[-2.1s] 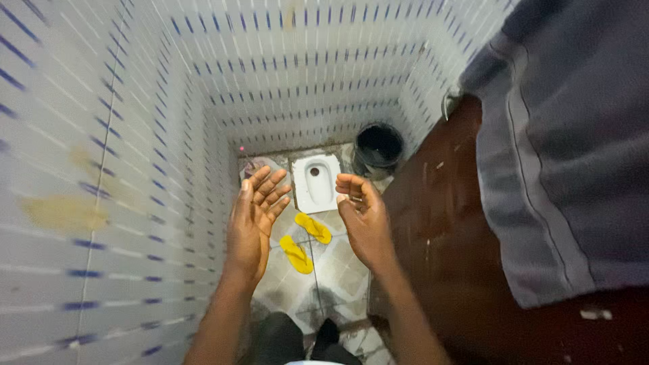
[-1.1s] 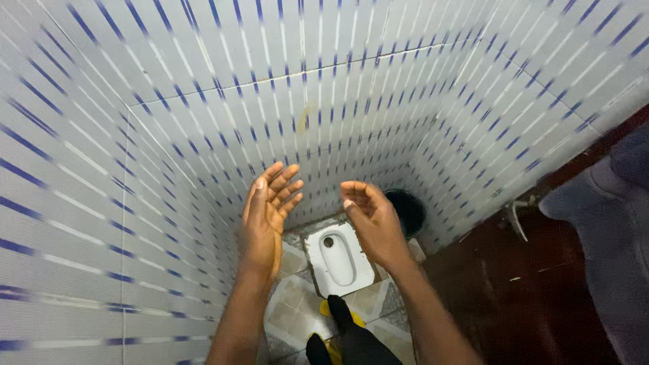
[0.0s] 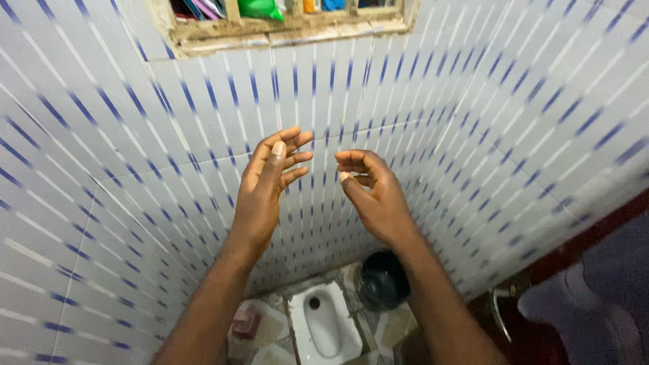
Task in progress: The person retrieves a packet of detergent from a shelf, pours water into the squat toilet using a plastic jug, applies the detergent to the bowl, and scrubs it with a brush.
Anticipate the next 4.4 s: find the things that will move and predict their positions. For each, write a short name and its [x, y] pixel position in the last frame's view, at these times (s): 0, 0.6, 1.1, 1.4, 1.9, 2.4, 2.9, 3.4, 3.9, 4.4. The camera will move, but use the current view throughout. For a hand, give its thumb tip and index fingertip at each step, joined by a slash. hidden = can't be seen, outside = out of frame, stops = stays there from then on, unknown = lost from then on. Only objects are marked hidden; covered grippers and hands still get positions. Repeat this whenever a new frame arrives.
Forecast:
green detergent packet: [261, 8] [261, 8] outside outside outside [320, 33] [326, 175] [319, 231] [316, 244] [361, 267]
left hand: [277, 147]/[297, 132] [251, 40]/[249, 16] outside [243, 5]/outside [238, 33]/[238, 28] [245, 99]/[254, 88] [294, 198]/[284, 175] [308, 261]/[298, 236] [306, 269]/[294, 245] [344, 292]/[327, 267]
right hand: [342, 177]/[340, 155] [308, 81]/[310, 62] [273, 18]/outside [276, 22]/outside [287, 15]/outside [334, 58]/[344, 44] [346, 196]/[349, 182] [350, 251]/[350, 237] [344, 261]/[343, 249] [380, 284]/[377, 266]

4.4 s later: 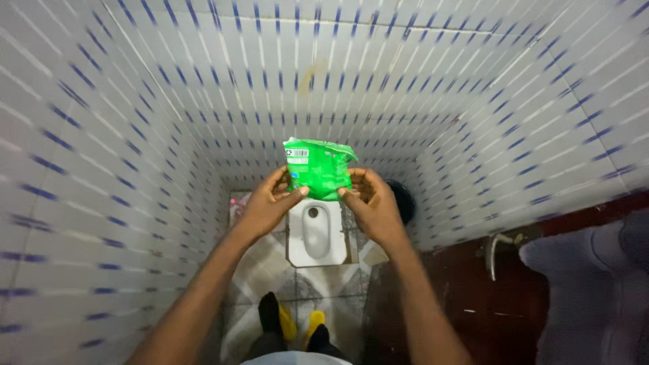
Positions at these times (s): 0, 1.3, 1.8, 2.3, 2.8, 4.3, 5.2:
green detergent packet: [318, 169] [305, 219] [295, 218] [281, 212] [261, 238] stops
left hand: [305, 191]/[297, 165] [298, 231]/[289, 213] [285, 229]/[280, 221] [297, 226]/[292, 219] [291, 220]/[284, 210] [379, 222]/[369, 202] [370, 231]/[361, 214]
right hand: [341, 192]/[345, 175] [309, 226]/[318, 210] [299, 223]/[305, 220] [286, 222]/[292, 217] [296, 217]/[296, 211] [387, 223]/[387, 217] [380, 224]/[385, 225]

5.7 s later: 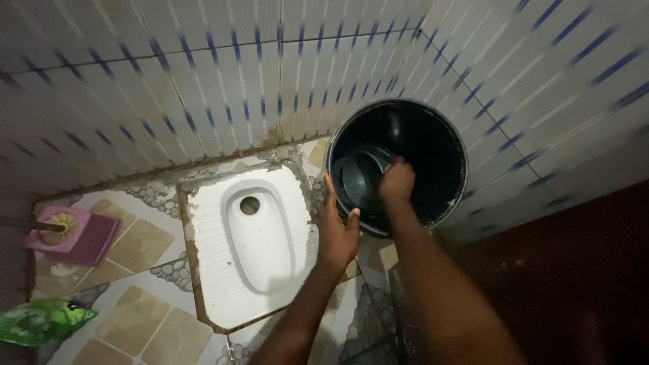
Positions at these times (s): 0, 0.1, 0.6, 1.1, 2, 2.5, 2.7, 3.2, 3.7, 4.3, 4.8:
dark green plastic jug: [363, 174] [360, 179] [363, 178] [370, 152] [302, 160] [229, 238] [215, 247] [200, 256] [217, 256] [240, 269] [222, 268]
left hand: [358, 206]/[322, 175] [360, 206]/[323, 170] [356, 208]/[323, 175] [358, 190]/[322, 159] [226, 217]/[233, 203] [169, 274]/[165, 252] [166, 273]/[168, 261] [166, 284]/[156, 283] [169, 290]/[166, 282] [163, 307]/[160, 281] [159, 310]/[156, 282]
right hand: [390, 163]/[396, 160] [388, 174]/[394, 164] [380, 178]/[381, 183] [391, 162]/[387, 160] [341, 164]/[336, 163] [260, 232]/[266, 230] [244, 240]/[250, 240] [227, 258]/[230, 256] [244, 258]/[246, 247] [258, 261]/[268, 251] [247, 253]/[261, 244]

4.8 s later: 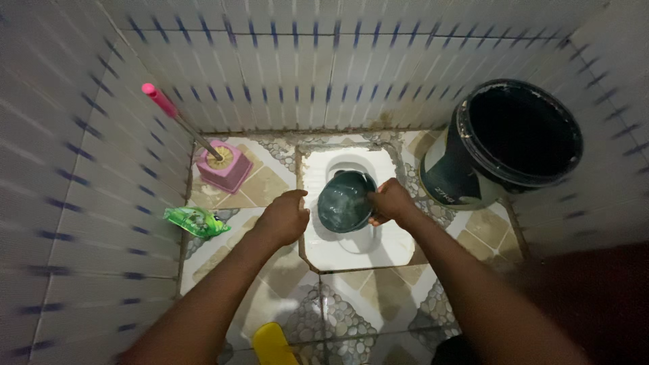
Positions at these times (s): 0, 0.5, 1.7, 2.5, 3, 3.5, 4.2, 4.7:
dark green plastic jug: [346, 202] [349, 216] [416, 218] [405, 189] [399, 201] [383, 143] [334, 210] [335, 186]
left hand: [307, 212]/[304, 194] [309, 213]/[306, 193] [332, 216]/[333, 183] [330, 217]/[330, 184] [328, 218]/[328, 186] [321, 212]/[322, 182] [315, 210]/[309, 174] [307, 212]/[309, 189]
right hand: [370, 195]/[380, 193] [369, 206]/[378, 203] [432, 214]/[432, 221] [435, 184]/[425, 199] [424, 188]/[422, 205] [409, 145]/[401, 157] [353, 186]/[363, 212] [358, 172]/[360, 191]

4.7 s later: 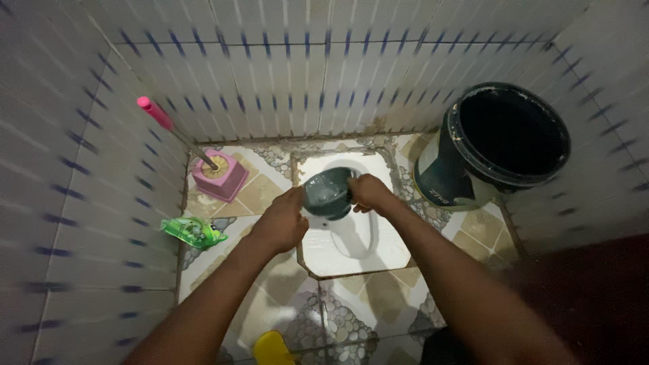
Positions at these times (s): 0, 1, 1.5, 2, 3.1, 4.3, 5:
dark green plastic jug: [329, 194] [398, 232] [393, 198] [344, 207] [498, 133] hidden hidden
left hand: [300, 221]/[302, 197] [319, 227]/[315, 197] [317, 225]/[313, 195] [316, 222]/[311, 191] [334, 198]/[338, 162] [196, 203]/[191, 190] [194, 217]/[185, 206]
right hand: [350, 179]/[353, 197] [414, 220]/[423, 230] [408, 193]/[419, 198] [355, 202]/[361, 197] [498, 138]/[491, 145] [203, 258]/[204, 223] [227, 219]/[227, 213]

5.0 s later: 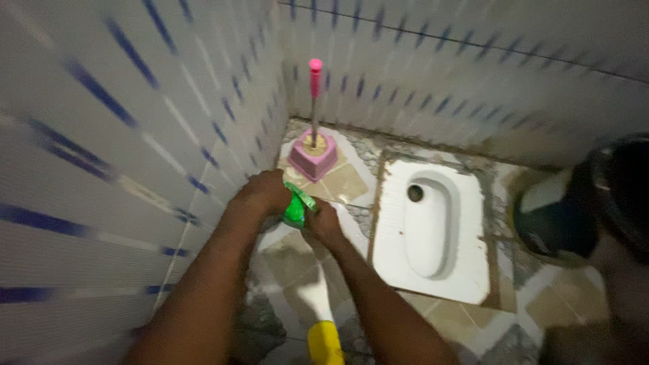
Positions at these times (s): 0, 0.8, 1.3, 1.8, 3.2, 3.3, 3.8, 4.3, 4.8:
green detergent packet: [296, 205] [492, 218] [486, 224] [469, 232] [465, 175] [469, 169] [467, 166] [498, 235] [500, 258]
left hand: [289, 198]/[280, 183] [452, 215]/[444, 192] [419, 225]/[413, 201] [390, 221]/[386, 199] [392, 214]/[393, 186] [392, 214]/[392, 186] [392, 215]/[391, 183] [396, 223]/[396, 192] [399, 226]/[401, 195]
right hand: [307, 207]/[307, 201] [470, 217]/[462, 213] [462, 223]/[468, 217] [460, 240]/[468, 220] [458, 185]/[465, 168] [460, 176]/[468, 162] [459, 177]/[468, 164] [483, 236]/[492, 219] [486, 264]/[487, 241]

